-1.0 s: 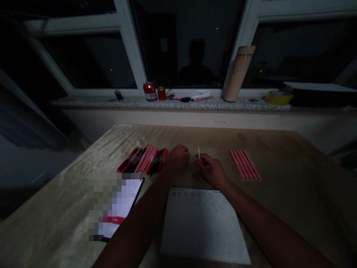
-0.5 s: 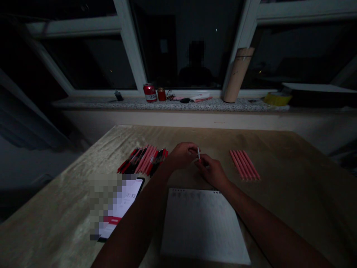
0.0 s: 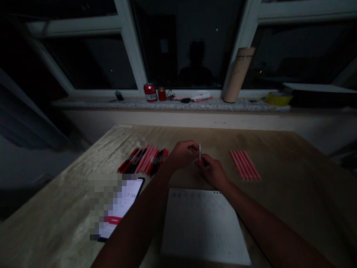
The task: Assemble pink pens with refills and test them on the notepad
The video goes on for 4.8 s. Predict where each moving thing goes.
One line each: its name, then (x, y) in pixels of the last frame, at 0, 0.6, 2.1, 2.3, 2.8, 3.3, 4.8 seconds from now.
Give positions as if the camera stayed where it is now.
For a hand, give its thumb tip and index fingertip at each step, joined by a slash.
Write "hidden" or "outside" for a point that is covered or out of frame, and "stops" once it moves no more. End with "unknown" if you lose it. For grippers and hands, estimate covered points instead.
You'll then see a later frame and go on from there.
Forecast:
white pen refill: (200, 151) (191, 142) (200, 151) (201, 154) (197, 155) (193, 157) hidden
left hand: (199, 153)/(199, 153) (191, 141)/(187, 140) (196, 156)/(197, 154) (196, 157)/(198, 154) (197, 159)/(198, 155) (188, 153)/(190, 150) (202, 158)/(199, 155)

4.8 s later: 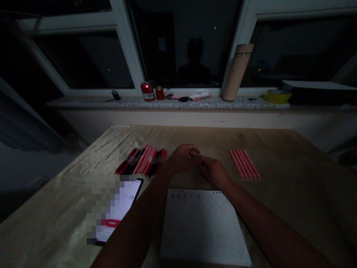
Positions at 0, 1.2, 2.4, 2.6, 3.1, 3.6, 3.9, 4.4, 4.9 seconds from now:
left hand: (201, 157)/(198, 155) (186, 157)/(186, 157) (187, 160)/(187, 161) (186, 160)/(187, 161) (188, 160)/(189, 160) (188, 160)/(188, 161) (187, 160)/(186, 161) (187, 160)/(186, 161) (194, 160)/(193, 161)
right hand: (198, 164)/(197, 163) (200, 162)/(197, 159) (201, 164)/(196, 160) (201, 163)/(195, 160) (202, 163)/(196, 160) (204, 163)/(198, 160) (206, 164)/(200, 160) (208, 164)/(202, 160) (210, 165)/(204, 160)

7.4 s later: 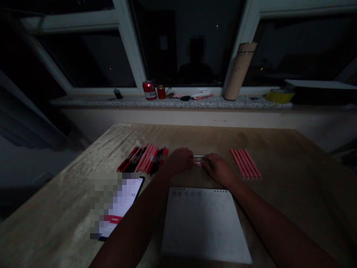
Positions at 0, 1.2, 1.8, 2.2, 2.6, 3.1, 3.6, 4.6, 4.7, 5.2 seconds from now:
pink pen barrel: (197, 163) (196, 163) (196, 163) (197, 163) (198, 159) (199, 151) stops
left hand: (193, 161)/(191, 160) (181, 148)/(182, 150) (184, 151)/(185, 154) (185, 152)/(186, 155) (185, 152)/(186, 155) (185, 153)/(186, 155) (185, 153)/(186, 155) (189, 155)/(189, 157) (190, 156)/(189, 158) (190, 160)/(188, 160)
right hand: (204, 163)/(203, 162) (225, 146)/(219, 148) (205, 163)/(204, 158) (204, 166)/(200, 163) (205, 162)/(203, 161) (206, 153)/(204, 152) (207, 154)/(205, 153) (205, 157)/(202, 157) (204, 159)/(202, 159) (202, 160)/(201, 160)

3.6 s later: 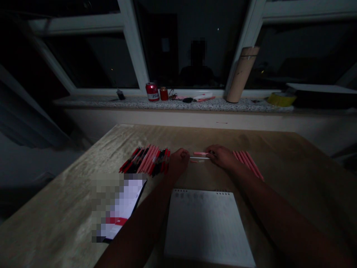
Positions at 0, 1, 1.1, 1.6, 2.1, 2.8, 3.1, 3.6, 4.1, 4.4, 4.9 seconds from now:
left hand: (188, 154)/(188, 157) (191, 156)/(191, 159) (193, 158)/(191, 159) (192, 162)/(190, 162) (193, 161)/(192, 161) (194, 160)/(193, 160) (194, 160)/(193, 160) (197, 160)/(196, 161) (199, 161)/(198, 159) (195, 158)/(193, 158) (192, 156)/(191, 157)
right hand: (209, 155)/(207, 154) (207, 159)/(204, 159) (206, 161)/(204, 160) (204, 162)/(203, 161) (204, 161)/(203, 161) (206, 161)/(204, 161) (205, 160)/(204, 161) (203, 161)/(202, 159) (201, 161)/(198, 158) (204, 155)/(202, 156) (200, 154)/(201, 154)

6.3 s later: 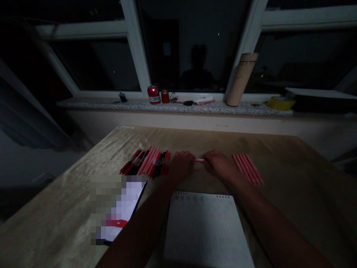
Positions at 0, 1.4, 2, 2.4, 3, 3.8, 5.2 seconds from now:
left hand: (195, 160)/(194, 162) (195, 163)/(197, 161) (196, 163)/(196, 161) (195, 162)/(196, 161) (197, 161)/(196, 159) (196, 160)/(197, 158) (200, 160)/(201, 151)
right hand: (204, 162)/(205, 162) (202, 163)/(203, 163) (201, 163)/(203, 164) (200, 162)/(202, 164) (201, 162)/(201, 163) (201, 161)/(200, 162) (201, 158)/(199, 157)

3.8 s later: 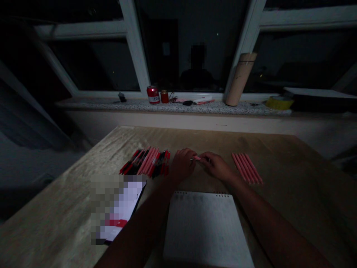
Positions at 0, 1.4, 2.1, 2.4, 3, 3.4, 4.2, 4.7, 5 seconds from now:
left hand: (196, 159)/(196, 157) (200, 160)/(200, 150) (200, 159)/(198, 157) stops
right hand: (200, 160)/(199, 161) (201, 158)/(199, 157) (199, 161)/(198, 158) (201, 160)/(198, 160) (207, 162)/(207, 163) (207, 162)/(207, 164) (215, 157)/(211, 158) (213, 155)/(211, 153) (211, 157)/(208, 154)

